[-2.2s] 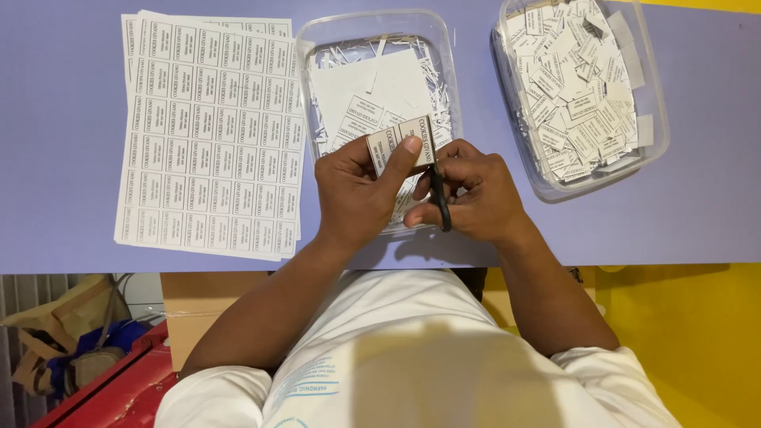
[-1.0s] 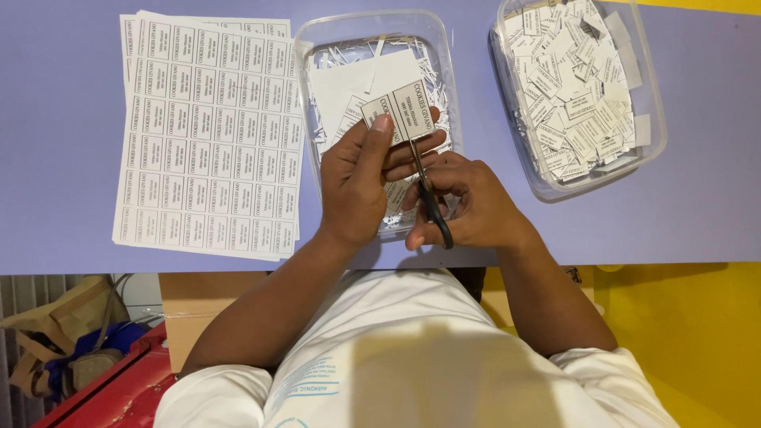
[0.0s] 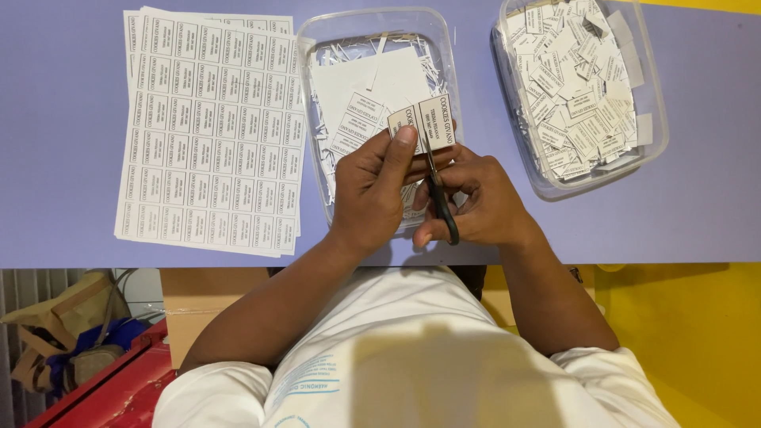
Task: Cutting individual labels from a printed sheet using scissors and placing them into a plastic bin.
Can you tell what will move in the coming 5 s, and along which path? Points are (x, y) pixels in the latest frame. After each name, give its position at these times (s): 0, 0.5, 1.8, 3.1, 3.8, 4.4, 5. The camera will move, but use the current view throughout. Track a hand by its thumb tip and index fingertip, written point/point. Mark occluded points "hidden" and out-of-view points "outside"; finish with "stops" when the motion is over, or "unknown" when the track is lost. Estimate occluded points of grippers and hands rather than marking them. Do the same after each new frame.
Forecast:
printed paper label: (404, 130) (413, 135) (407, 140) (412, 127) (414, 126) (423, 137) (422, 144)
printed paper label: (436, 122) (444, 127) (436, 134) (452, 119) (456, 121) (465, 130) (464, 137)
left hand: (401, 131)/(412, 175) (407, 139)/(415, 182) (408, 140)/(419, 183) (411, 129)/(419, 168) (417, 131)/(443, 158) (419, 138)/(427, 184) (420, 146)/(424, 193)
right hand: (412, 243)/(422, 212) (412, 237)/(426, 209) (400, 224)/(425, 211) (413, 243)/(417, 202) (414, 234)/(427, 206) (421, 241)/(437, 216) (421, 237)/(440, 215)

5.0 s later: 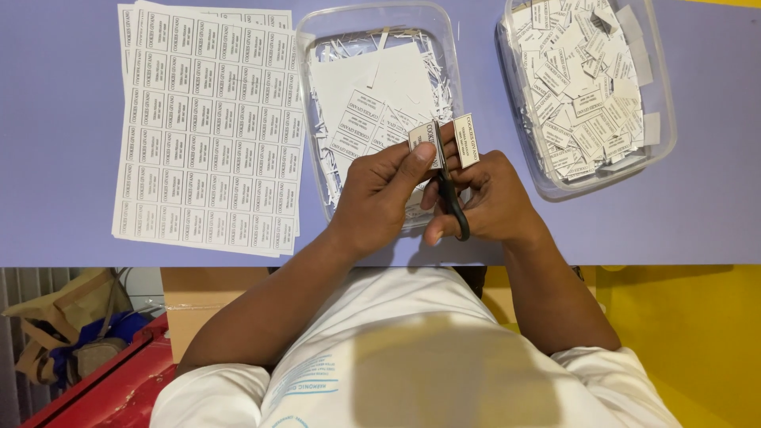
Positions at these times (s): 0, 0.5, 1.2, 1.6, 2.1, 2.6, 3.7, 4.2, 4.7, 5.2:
black-handled scissors: (445, 181) (441, 177) (451, 171) (473, 126) (498, 121) (503, 125) (490, 125) (507, 120) (498, 121) (498, 132)
printed paper label: (423, 146) (420, 144) (380, 126) (392, 137) (394, 142) (424, 142) (431, 136) (417, 142) hidden hidden
printed paper label: (466, 139) (464, 136) (422, 109) (440, 128) (455, 128) (457, 137) (447, 138) (463, 122) (453, 127) (447, 134)
left hand: (421, 148)/(425, 196) (419, 143)/(433, 190) (380, 119)/(410, 114) (392, 133)/(422, 120) (399, 139)/(432, 113) (421, 143)/(433, 127) (422, 149)/(427, 121) (410, 156)/(410, 132) (437, 145)/(431, 141) (428, 135)/(420, 112)
right hand: (422, 240)/(441, 217) (413, 229)/(435, 212) (420, 213)/(431, 199) (429, 139)/(442, 119) (449, 133)/(463, 128) (459, 142)/(467, 137) (446, 142)/(457, 139) (465, 120)/(469, 126) (457, 125)/(462, 132) (451, 150)/(458, 153)

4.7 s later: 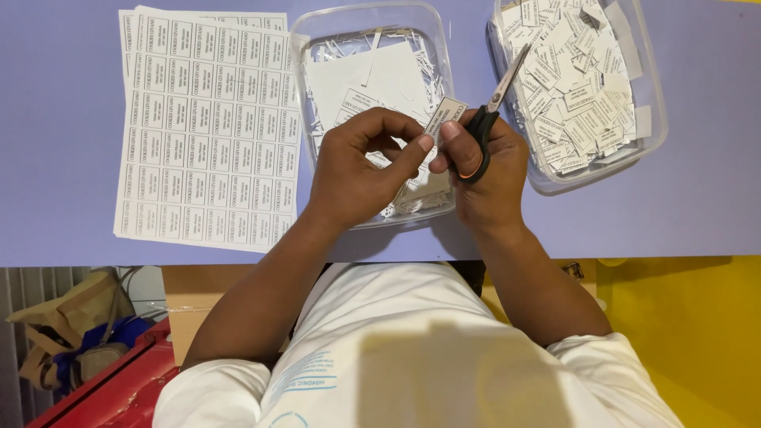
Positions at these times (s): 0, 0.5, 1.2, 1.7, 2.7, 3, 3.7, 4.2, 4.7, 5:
black-handled scissors: (487, 115) (487, 125) (478, 136) (506, 127) (454, 180) (455, 180) (456, 178) (455, 176) (450, 175) (446, 178)
printed paper label: (444, 121) (437, 127) (436, 125) (444, 121) (444, 121) (445, 123) (443, 124) (440, 131) (427, 115) (425, 113)
left hand: (427, 139)/(421, 135) (417, 127)/(409, 105) (421, 117)/(415, 119) (435, 137)/(432, 135) (445, 141)/(429, 133) (446, 141)/(431, 137) (447, 152)/(429, 129) (446, 157)/(430, 127) (431, 141)/(412, 121) (430, 138)/(409, 121)
right hand: (448, 120)/(453, 127) (442, 143)/(449, 147) (433, 157)/(442, 156) (456, 140)/(459, 142) (426, 242)/(432, 212) (426, 244)/(437, 216) (431, 243)/(433, 206) (429, 242)/(440, 208) (430, 241)/(426, 207) (430, 248)/(426, 213)

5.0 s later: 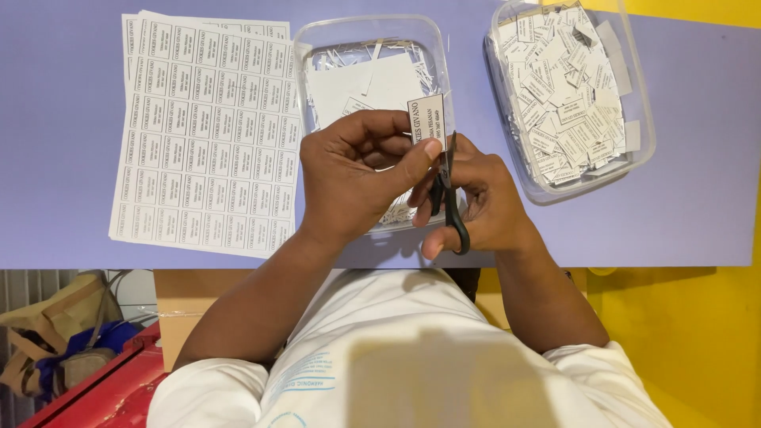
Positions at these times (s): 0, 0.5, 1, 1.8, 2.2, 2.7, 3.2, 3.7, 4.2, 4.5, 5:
black-handled scissors: (446, 185) (447, 186) (445, 187) (492, 135) (479, 137) (477, 137) (483, 127) (477, 130) (479, 132) (451, 148) (452, 173)
printed paper label: (427, 122) (430, 125) (427, 127) (417, 139) (419, 145) (415, 140) (407, 137) (417, 143) (426, 125) (436, 131) (411, 125)
left hand: (431, 147)/(411, 129) (435, 151)/(415, 132) (433, 153)/(415, 132) (416, 142)/(416, 141) (419, 144)/(417, 139) (418, 140)/(416, 134) (408, 136)/(408, 129) (416, 146)/(413, 115) (420, 141)/(412, 139) (423, 136)/(424, 135) (430, 128)/(426, 113)
right hand: (430, 255)/(425, 219) (428, 254)/(432, 222) (426, 254)/(426, 213) (443, 152)/(447, 151) (432, 157)/(440, 128) (425, 155)/(436, 151) (436, 140)/(443, 137) (427, 147)/(434, 141) (434, 146)/(439, 147) (409, 175)/(418, 173) (416, 217)/(423, 193)

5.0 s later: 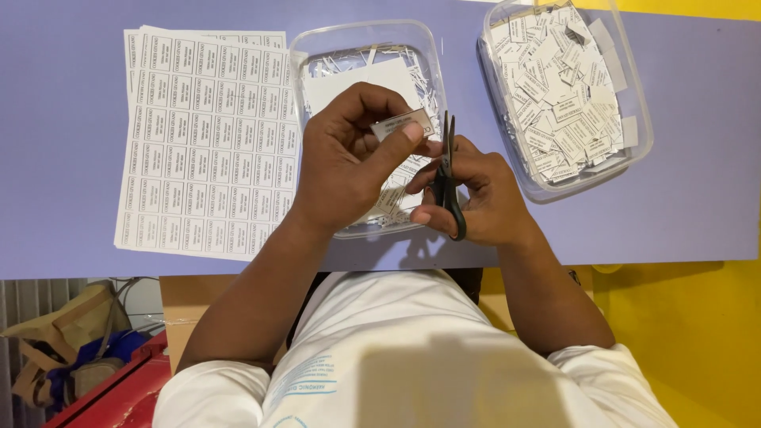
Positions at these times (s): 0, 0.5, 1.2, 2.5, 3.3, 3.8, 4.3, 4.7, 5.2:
black-handled scissors: (446, 174) (446, 183) (445, 183) (441, 185) (443, 178) (486, 144) (479, 143) (486, 138) (594, 95)
printed paper label: (402, 126) (417, 138) (415, 139) (411, 139) (412, 144) (402, 142) (421, 149) (442, 138) (561, 79)
left hand: (421, 129)/(416, 114) (432, 144)/(422, 124) (434, 144)/(423, 124) (426, 144)/(417, 121) (427, 150)/(388, 131) (422, 150)/(428, 136) (424, 153)/(413, 154) (423, 154)/(428, 133) (355, 138)/(350, 129)
right hand: (412, 218)/(419, 194) (416, 247)/(421, 216) (412, 246)/(425, 220) (425, 251)/(423, 214) (418, 239)/(425, 206) (441, 166)/(443, 151) (432, 167)/(440, 168) (439, 157)/(447, 161) (549, 98)/(561, 102)

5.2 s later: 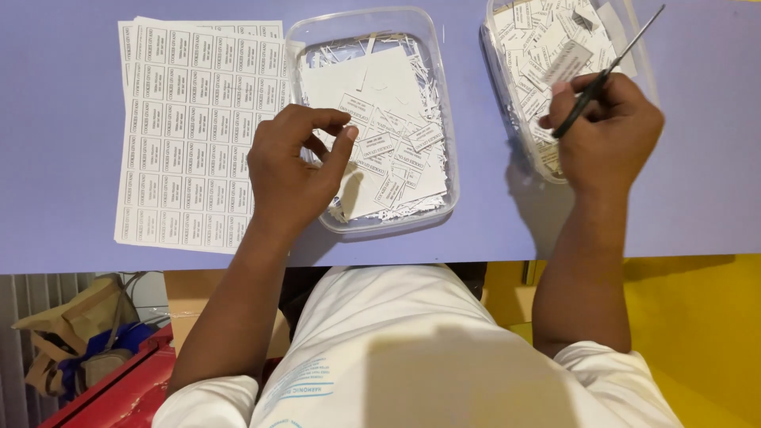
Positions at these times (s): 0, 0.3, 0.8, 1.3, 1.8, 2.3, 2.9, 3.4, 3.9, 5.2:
black-handled scissors: (601, 81) (647, 104) (503, 155) (460, 168) (446, 170) (476, 122) (468, 103) (426, 166) (427, 169) (433, 174)
printed paper label: hidden hidden hidden (398, 128) (411, 125) (412, 123) (407, 137) (400, 97) (408, 102) (418, 109)
left hand: (351, 129)/(346, 120) (368, 153)/(365, 129) (372, 149)/(374, 132) (391, 131)/(390, 116) (408, 127)/(400, 115) (404, 133)/(401, 128) (405, 146)/(402, 145) (401, 115)/(404, 129) (402, 119)/(407, 140) (414, 129)/(414, 145)
right hand: (553, 85)/(566, 89) (605, 101)/(620, 94) (459, 161)/(475, 144) (425, 179)/(434, 163) (407, 200)/(414, 180) (432, 139)/(437, 132) (415, 130)/(431, 125) (392, 221)/(402, 185) (392, 228)/(407, 193) (399, 236)/(414, 203)

